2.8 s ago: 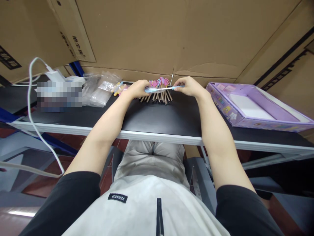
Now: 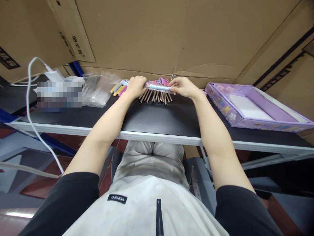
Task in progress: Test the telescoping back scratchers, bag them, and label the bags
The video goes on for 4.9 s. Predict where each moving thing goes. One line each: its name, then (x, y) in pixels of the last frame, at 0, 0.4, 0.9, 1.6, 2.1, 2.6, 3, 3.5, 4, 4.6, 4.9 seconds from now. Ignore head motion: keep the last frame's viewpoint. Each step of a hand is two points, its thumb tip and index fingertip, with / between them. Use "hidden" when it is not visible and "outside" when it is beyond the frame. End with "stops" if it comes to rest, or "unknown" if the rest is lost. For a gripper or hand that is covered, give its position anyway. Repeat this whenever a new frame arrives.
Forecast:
blue telescoping back scratcher: (147, 86) (148, 87) (157, 93) (158, 97) (159, 91) (161, 89) (159, 92) (156, 92) (150, 91) stops
clear plastic bag: (145, 85) (147, 86) (156, 93) (158, 97) (160, 91) (162, 90) (159, 92) (157, 92) (153, 91) stops
left hand: (144, 87)/(147, 86) (144, 88)/(146, 87) (152, 92)/(155, 92) (154, 93)/(157, 93) (154, 89)/(158, 78) (157, 89)/(159, 88) (156, 94)/(158, 89) (152, 94)/(157, 88) (145, 93)/(149, 87) stops
right hand: (163, 90)/(165, 88) (164, 91)/(168, 90) (157, 96)/(161, 97) (154, 98)/(157, 96) (154, 92)/(159, 88) (157, 92)/(160, 89) (155, 96)/(156, 92) (160, 91)/(160, 89) (198, 90)/(196, 86) (202, 94)/(201, 92) (201, 95)/(200, 92)

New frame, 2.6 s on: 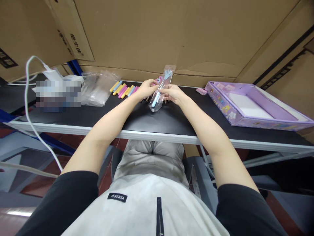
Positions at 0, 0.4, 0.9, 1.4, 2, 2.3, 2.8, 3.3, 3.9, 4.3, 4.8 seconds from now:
blue telescoping back scratcher: (161, 88) (158, 91) (155, 91) (150, 90) (149, 90) (150, 90) (150, 90) (150, 90) (149, 94) (148, 95) (147, 96)
clear plastic bag: (161, 88) (159, 91) (157, 91) (152, 90) (152, 89) (153, 89) (153, 90) (152, 90) (152, 94) (151, 94) (149, 96)
small pink label: hidden hidden hidden hidden hidden hidden hidden (202, 86) (191, 78) (180, 79) (177, 86)
left hand: (156, 87)/(158, 87) (156, 93)/(158, 88) (152, 93)/(157, 87) (145, 92)/(149, 86) (144, 92)/(147, 85) (144, 92)/(148, 85) (144, 92)/(148, 85) (144, 93)/(148, 85) (144, 95)/(148, 89) (141, 96)/(146, 91) (141, 95)/(148, 90)
right hand: (156, 91)/(160, 88) (154, 95)/(156, 91) (159, 90)/(159, 88) (198, 89)/(196, 85) (202, 92)/(201, 91) (201, 94)/(200, 91) (201, 93)/(202, 88) (202, 87)/(202, 85) (194, 81)/(192, 75) (181, 82)/(182, 80) (178, 89)/(180, 85)

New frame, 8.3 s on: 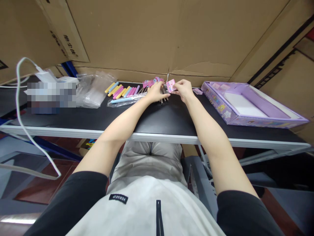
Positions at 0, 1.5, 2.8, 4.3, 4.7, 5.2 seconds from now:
small pink label: (171, 86) (170, 90) (171, 91) (166, 91) (164, 91) (168, 90)
left hand: (167, 96)/(165, 85) (168, 99)/(166, 86) (165, 89)/(164, 90) (161, 87)/(161, 88) (161, 88)/(161, 88) (166, 100)/(165, 88)
right hand: (171, 86)/(178, 82) (172, 87)/(172, 85) (172, 89)/(172, 85) (163, 87)/(168, 88) (164, 91)/(168, 90) (167, 88)/(171, 87)

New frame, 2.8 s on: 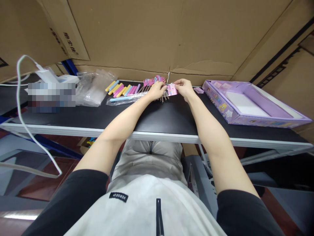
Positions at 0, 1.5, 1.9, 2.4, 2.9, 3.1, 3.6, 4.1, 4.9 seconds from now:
blue telescoping back scratcher: (135, 97) (133, 97) (133, 97) (136, 96) (136, 96) (136, 96) (137, 96) (138, 95) (145, 94)
clear plastic bag: (137, 97) (136, 98) (136, 98) (139, 96) (139, 96) (139, 96) (139, 96) (140, 95) (148, 94)
small pink label: (172, 90) (167, 90) (165, 90) (169, 89) (168, 90) (168, 90) (168, 89) (167, 88) (172, 85)
left hand: (166, 88)/(165, 89) (161, 86)/(161, 87) (161, 86)/(161, 87) (166, 98)/(166, 87) (166, 98)/(165, 87) (166, 98)/(165, 87) (166, 98)/(166, 86) (166, 96)/(165, 82) (141, 98)/(139, 93)
right hand: (173, 87)/(173, 84) (164, 86)/(169, 87) (165, 89)/(168, 88) (168, 87)/(172, 86) (168, 89)/(172, 88) (169, 89)/(172, 88) (168, 77)/(173, 84) (168, 90)/(171, 88) (173, 86)/(175, 85)

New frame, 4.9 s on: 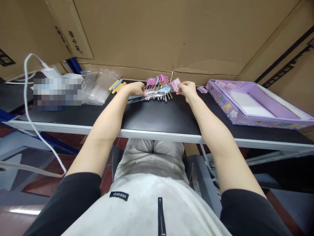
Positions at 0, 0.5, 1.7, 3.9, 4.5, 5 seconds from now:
blue telescoping back scratcher: (149, 94) (153, 81) (148, 77) (251, 106) stops
clear plastic bag: (151, 94) (155, 80) (147, 76) (249, 105) stops
small pink label: (176, 85) (172, 56) (127, 61) (232, 94) hidden hidden
left hand: (145, 97)/(142, 93) (152, 85)/(147, 85) (157, 75)/(149, 80) (149, 89)/(150, 89) (155, 92)/(154, 94) (157, 95)/(155, 96)
right hand: (176, 86)/(179, 84) (174, 79)/(179, 78) (152, 91)/(157, 82) (251, 98)/(258, 94) (168, 81)/(167, 83) (163, 95)/(160, 96)

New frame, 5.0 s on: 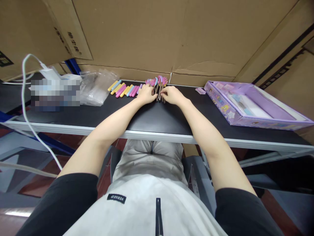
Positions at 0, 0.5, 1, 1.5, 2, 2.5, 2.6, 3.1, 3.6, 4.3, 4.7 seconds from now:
pink telescoping back scratcher: hidden hidden (161, 90) (174, 70) (179, 78) (178, 78) (178, 78) (177, 77) (178, 78) (183, 78) (182, 78)
pink handle sleeve: (121, 90) (121, 90) (121, 90) (121, 90) (121, 90) (122, 90) (122, 90) (123, 89) (144, 85) (151, 86) (153, 86)
left hand: (156, 96)/(154, 97) (155, 95)/(156, 95) (152, 86)/(149, 90) (161, 86)/(161, 84) (153, 84)/(152, 84) (136, 93)/(135, 91) (136, 93)/(135, 92) (139, 93)/(137, 93) (143, 87)/(143, 87) (146, 89)/(147, 88) (151, 89)/(149, 91)
right hand: (161, 95)/(159, 96) (163, 94)/(159, 95) (162, 94)/(158, 93) (161, 72)/(161, 80) (170, 70)/(169, 78) (168, 74)/(169, 79) (167, 74)/(169, 79) (167, 74)/(168, 79) (169, 76)/(170, 79) (173, 73)/(175, 76) (176, 71)/(176, 76)

